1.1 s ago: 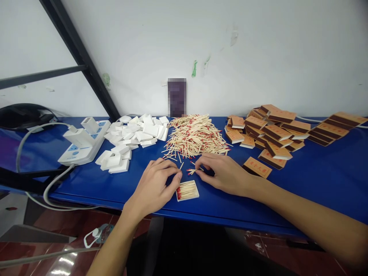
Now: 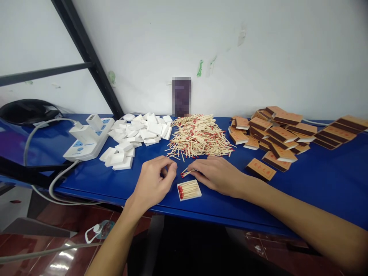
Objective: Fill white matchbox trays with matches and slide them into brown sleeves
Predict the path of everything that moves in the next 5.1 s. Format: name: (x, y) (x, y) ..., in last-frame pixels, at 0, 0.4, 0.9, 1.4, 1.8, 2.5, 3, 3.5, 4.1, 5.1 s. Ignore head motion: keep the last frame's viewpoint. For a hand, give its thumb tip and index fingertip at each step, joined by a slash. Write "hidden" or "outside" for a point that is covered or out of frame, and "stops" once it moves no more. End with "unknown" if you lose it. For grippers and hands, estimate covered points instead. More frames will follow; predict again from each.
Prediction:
left hand: (175, 163)/(177, 171) (186, 175)/(190, 174) (187, 185)/(192, 181) (182, 184)/(191, 173) (182, 188)/(194, 174) (178, 168)/(182, 161) (176, 168)/(179, 158) (179, 171)/(184, 162) (180, 172)/(190, 160) (176, 168)/(183, 169)
right hand: (193, 172)/(192, 173) (204, 169)/(199, 168) (207, 166)/(209, 169) (200, 167)/(197, 170) (211, 174)/(210, 177) (209, 167)/(212, 170) (197, 165)/(197, 169) (191, 170)/(183, 161) (197, 167)/(190, 161) (197, 175)/(185, 170)

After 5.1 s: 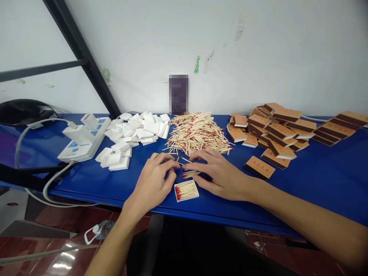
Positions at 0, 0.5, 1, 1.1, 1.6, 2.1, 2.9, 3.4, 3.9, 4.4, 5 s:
left hand: (173, 167)/(181, 168) (172, 167)/(179, 169) (173, 170)/(182, 171) (172, 170)/(183, 169) (173, 172)/(185, 165) (175, 172)/(186, 166) (182, 175)/(190, 166) (186, 179)/(192, 169) (187, 179)/(197, 171) (184, 174)/(189, 174) (185, 176)/(191, 168)
right hand: (194, 174)/(182, 169) (193, 172)/(186, 170) (194, 170)/(183, 161) (196, 170)/(187, 160) (196, 171)/(190, 171) (194, 173)/(186, 168) (202, 164)/(196, 165) (202, 162)/(193, 164) (204, 164)/(187, 165) (203, 165)/(189, 167) (203, 169)/(186, 160)

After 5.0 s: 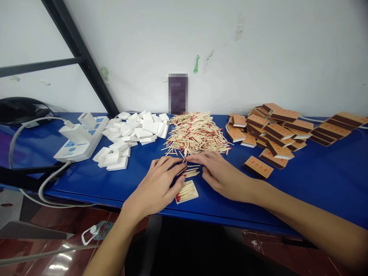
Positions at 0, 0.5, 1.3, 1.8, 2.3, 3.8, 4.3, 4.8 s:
left hand: (184, 176)/(190, 168) (184, 176)/(189, 168) (185, 179)/(191, 172) (171, 169)/(173, 173) (175, 171)/(173, 173) (175, 173)/(181, 171) (177, 173)/(184, 167) (176, 173)/(186, 163)
right hand: (202, 169)/(185, 160) (200, 168)/(187, 166) (199, 170)/(188, 164) (199, 174)/(185, 170) (204, 170)/(192, 167) (197, 173)/(187, 166) (197, 173)/(188, 169) (197, 174)/(187, 172)

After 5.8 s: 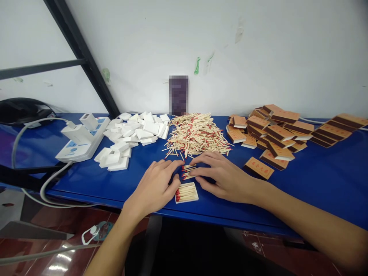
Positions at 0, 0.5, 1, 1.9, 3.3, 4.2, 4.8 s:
small bunch of red-tipped matches: (189, 172) (188, 174) (192, 174) (188, 183) stops
left hand: (178, 174)/(186, 163) (191, 199)/(191, 164) (191, 199)/(194, 170) (196, 201)/(192, 174) (195, 201)/(190, 189) (190, 196)/(192, 189) (189, 195)/(189, 186)
right hand: (198, 177)/(189, 177) (196, 174)/(190, 176) (198, 174)/(192, 177) (198, 183)/(193, 190) (198, 186)/(205, 190) (200, 192)/(201, 192) (200, 184)/(200, 183)

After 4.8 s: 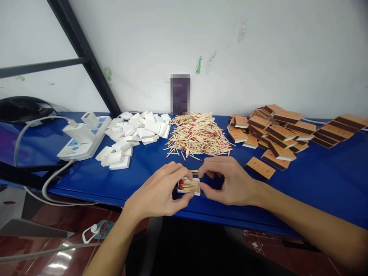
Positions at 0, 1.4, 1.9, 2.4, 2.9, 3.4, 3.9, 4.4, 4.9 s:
left hand: (190, 194)/(190, 185) (183, 186)/(195, 178) (183, 193)/(185, 179) (183, 192)/(187, 184) (185, 191)/(190, 183) (186, 191)/(193, 186) (188, 195)/(195, 179) (188, 198)/(195, 182) (191, 185)/(195, 183)
right hand: (201, 183)/(201, 182) (215, 178)/(218, 179) (198, 188)/(201, 189) (192, 182)/(193, 183) (198, 178)/(196, 179) (195, 179)/(194, 181) (195, 181)/(202, 185) (202, 161)/(199, 160) (199, 165)/(190, 164)

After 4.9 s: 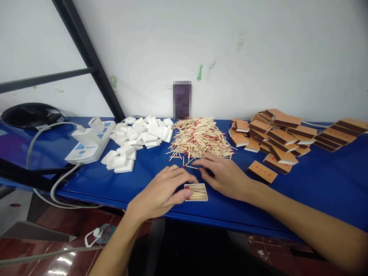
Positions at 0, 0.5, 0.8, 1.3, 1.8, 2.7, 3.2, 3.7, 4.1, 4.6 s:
left hand: (194, 189)/(198, 187) (177, 175)/(190, 178) (167, 175)/(180, 161) (174, 171)/(178, 158) (176, 170)/(179, 165) (175, 167)/(178, 171) (181, 173)/(184, 176) (184, 180)/(190, 177) (184, 180)/(187, 180) (182, 180)/(186, 181)
right hand: (201, 169)/(193, 167) (202, 171)/(189, 171) (198, 170)/(191, 170) (194, 168)/(189, 168) (194, 171)/(194, 172) (195, 174)/(196, 176) (195, 167)/(195, 172) (200, 165)/(197, 167) (202, 167)/(199, 171) (195, 169)/(192, 172)

